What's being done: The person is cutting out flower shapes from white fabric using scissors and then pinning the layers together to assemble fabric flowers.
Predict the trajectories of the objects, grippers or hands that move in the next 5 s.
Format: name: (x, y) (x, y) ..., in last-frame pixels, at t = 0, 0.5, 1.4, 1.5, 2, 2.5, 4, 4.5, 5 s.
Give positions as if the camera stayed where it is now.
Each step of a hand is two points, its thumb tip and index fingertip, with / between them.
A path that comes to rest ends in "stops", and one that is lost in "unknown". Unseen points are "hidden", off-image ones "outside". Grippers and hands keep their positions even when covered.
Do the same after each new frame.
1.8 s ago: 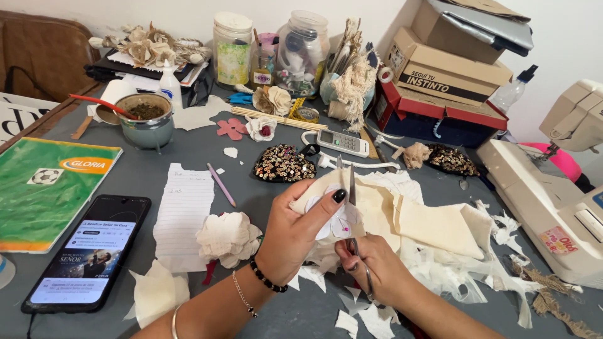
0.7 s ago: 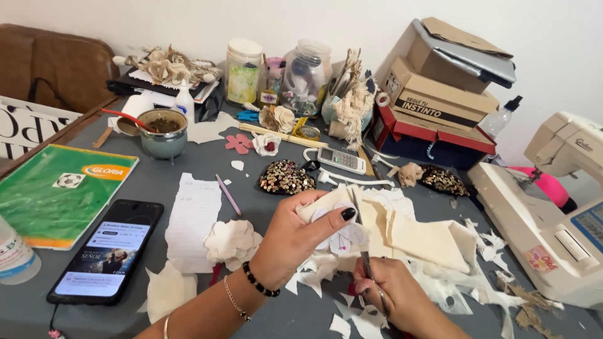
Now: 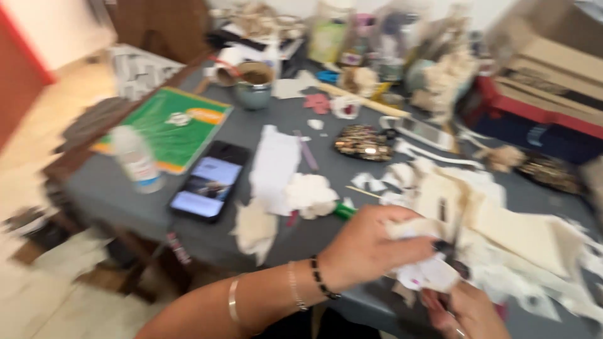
metal scissors: (449, 264) (445, 283) (440, 295) (439, 299) (426, 298) (428, 294) (450, 321) (446, 321) (442, 321)
cream fabric piece with pinned flower template: (421, 256) (404, 270) (382, 254) (379, 250) (391, 248) (389, 245) (416, 234) (410, 234) (405, 235)
left hand: (432, 242)/(429, 232) (413, 269)/(411, 259) (397, 274)/(394, 223) (397, 266)/(398, 230) (412, 259)/(411, 241) (416, 258)/(422, 250) (414, 253)/(419, 244) (404, 256)/(387, 256) (397, 258)/(373, 258)
right hand: (439, 311)/(424, 294) (406, 326)/(400, 314) outside/(370, 338) outside (422, 338)/outside (421, 331)/outside (395, 303)/(397, 305) unknown

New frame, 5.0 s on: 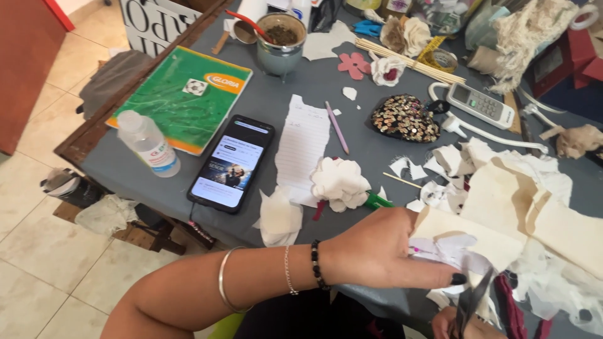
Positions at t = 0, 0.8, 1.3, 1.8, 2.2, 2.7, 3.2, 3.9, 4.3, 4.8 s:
metal scissors: (468, 303) (467, 306) (464, 309) (464, 303) (459, 300) (468, 301) (482, 319) (463, 303) (478, 303) (478, 303)
cream fabric piece with pinned flower template: (460, 249) (463, 250) (465, 247) (467, 241) (467, 240) (463, 245) (466, 287) (477, 301) (474, 304) (480, 311)
left hand: (447, 275)/(417, 267) (454, 277)/(401, 256) (448, 275)/(402, 249) (445, 268)/(401, 241) (440, 264)/(397, 219) (449, 271)/(394, 242) (463, 280)/(454, 269) (478, 284)/(473, 283) (481, 289)/(478, 286) (480, 290)/(480, 284)
right hand: (439, 329)/outside outside outside outside outside outside outside outside outside/(431, 305) outside

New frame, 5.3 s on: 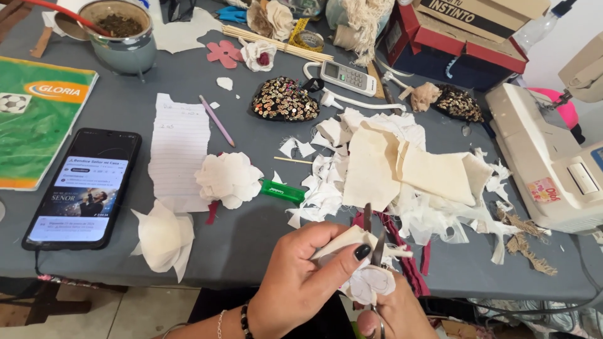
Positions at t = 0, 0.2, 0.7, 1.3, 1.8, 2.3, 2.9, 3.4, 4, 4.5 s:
metal scissors: (373, 264) (371, 262) (369, 267) (367, 268) (370, 267) (378, 249) (366, 254) (373, 257) (371, 256) (376, 259)
cream fabric piece with pinned flower template: (362, 266) (358, 262) (343, 267) (336, 269) (333, 267) (343, 238) (332, 218) (337, 219) (338, 220) (343, 218)
left hand: (359, 251)/(365, 240) (356, 245)/(352, 254) (349, 244)/(336, 261) (351, 250)/(336, 257) (351, 249)/(325, 255) (322, 262)/(344, 229) (361, 223)/(351, 186) (363, 235)/(364, 205) (358, 236)/(367, 210) (361, 241)/(366, 227)
right hand: (356, 302)/(339, 270) (362, 300)/(365, 302) (354, 305)/(361, 304) (367, 306)/(347, 285) (371, 307)/(381, 299) (365, 292)/(369, 298) (350, 306)/(338, 300) (364, 306)/(350, 303) (360, 299)/(364, 298) (369, 309)/(360, 295)

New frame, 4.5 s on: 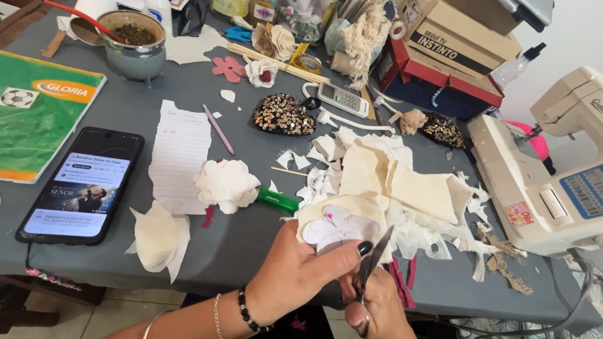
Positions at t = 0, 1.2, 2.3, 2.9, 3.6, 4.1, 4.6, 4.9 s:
cream fabric piece with pinned flower template: (339, 224) (355, 221) (348, 262) (356, 269) (344, 257) (338, 250) (331, 248) (331, 242)
left hand: (355, 245)/(360, 234) (337, 248)/(297, 223) (344, 245)/(345, 247) (353, 250)/(351, 246) (349, 246)/(343, 249) (346, 233)/(292, 229) (349, 241)/(313, 245) (349, 238)/(300, 218)
right hand: (361, 312)/(350, 303) (356, 306)/(365, 296) (349, 302)/(353, 315) (354, 309)/(334, 296) (350, 309)/(359, 311) (343, 299)/(355, 308) (357, 306)/(366, 301) (359, 300)/(364, 296)

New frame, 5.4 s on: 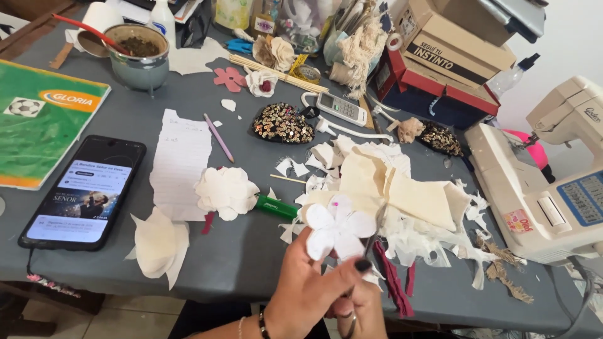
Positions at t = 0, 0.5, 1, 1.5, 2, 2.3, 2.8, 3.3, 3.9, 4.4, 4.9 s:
metal scissors: (366, 256) (355, 265) (361, 264) (362, 267) (362, 269) (363, 270) (363, 271) (359, 268) (364, 286) (357, 291) (354, 272)
cream fabric piece with pinned flower template: (339, 226) (327, 226) (329, 227) (330, 224) (332, 223) (337, 223) (340, 229) (338, 229) (343, 287) (347, 287) (346, 276)
left hand: (361, 264)/(351, 229) (349, 238)/(351, 231) (346, 247)/(350, 227) (344, 244)/(347, 234) (342, 245)/(333, 249) (345, 249)/(302, 244) (335, 252)/(294, 231) (331, 249)/(292, 226) (351, 275)/(346, 260) (353, 274)/(347, 267) (349, 262)/(346, 255)
right hand: (346, 304)/(321, 296) (343, 311)/(339, 311) (356, 310)/(353, 307) (354, 306)/(356, 308) (354, 311)/(358, 311) (354, 315)/(355, 312) (359, 309)/(367, 301) (353, 307)/(365, 297) outside/(353, 338) outside/(338, 333) (343, 322)/(335, 332)

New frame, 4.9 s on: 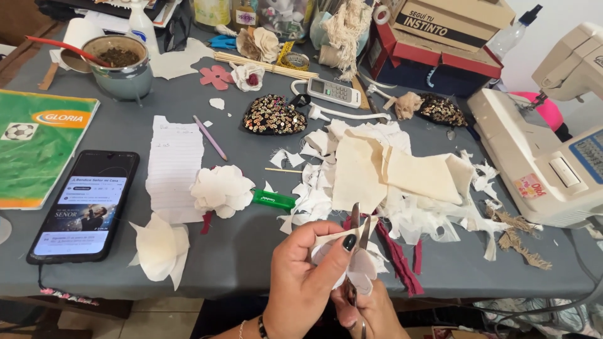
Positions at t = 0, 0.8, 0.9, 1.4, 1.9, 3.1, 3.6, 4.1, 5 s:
metal scissors: (356, 254) (374, 234) (374, 234) (377, 226) (376, 220) (436, 273) (436, 315) (357, 318) (356, 310)
cream fabric piece with pinned flower template: (345, 259) (348, 240) (347, 239) (346, 228) (345, 224) (352, 306) (343, 305) (326, 288) (324, 287)
left hand: (346, 244)/(344, 238) (359, 221)/(358, 218) (358, 219)/(359, 221) (357, 210)/(357, 218) (360, 206)/(357, 214) (363, 332)/(373, 255) (352, 317)/(348, 319) (340, 297)/(343, 299) (334, 296)/(338, 290)
right hand: (347, 304)/(343, 314) (378, 286)/(373, 275) (375, 283)/(374, 271) (374, 269)/(379, 263) (380, 268)/(383, 257) (371, 305)/(369, 304) (367, 313)/(364, 322) outside outside

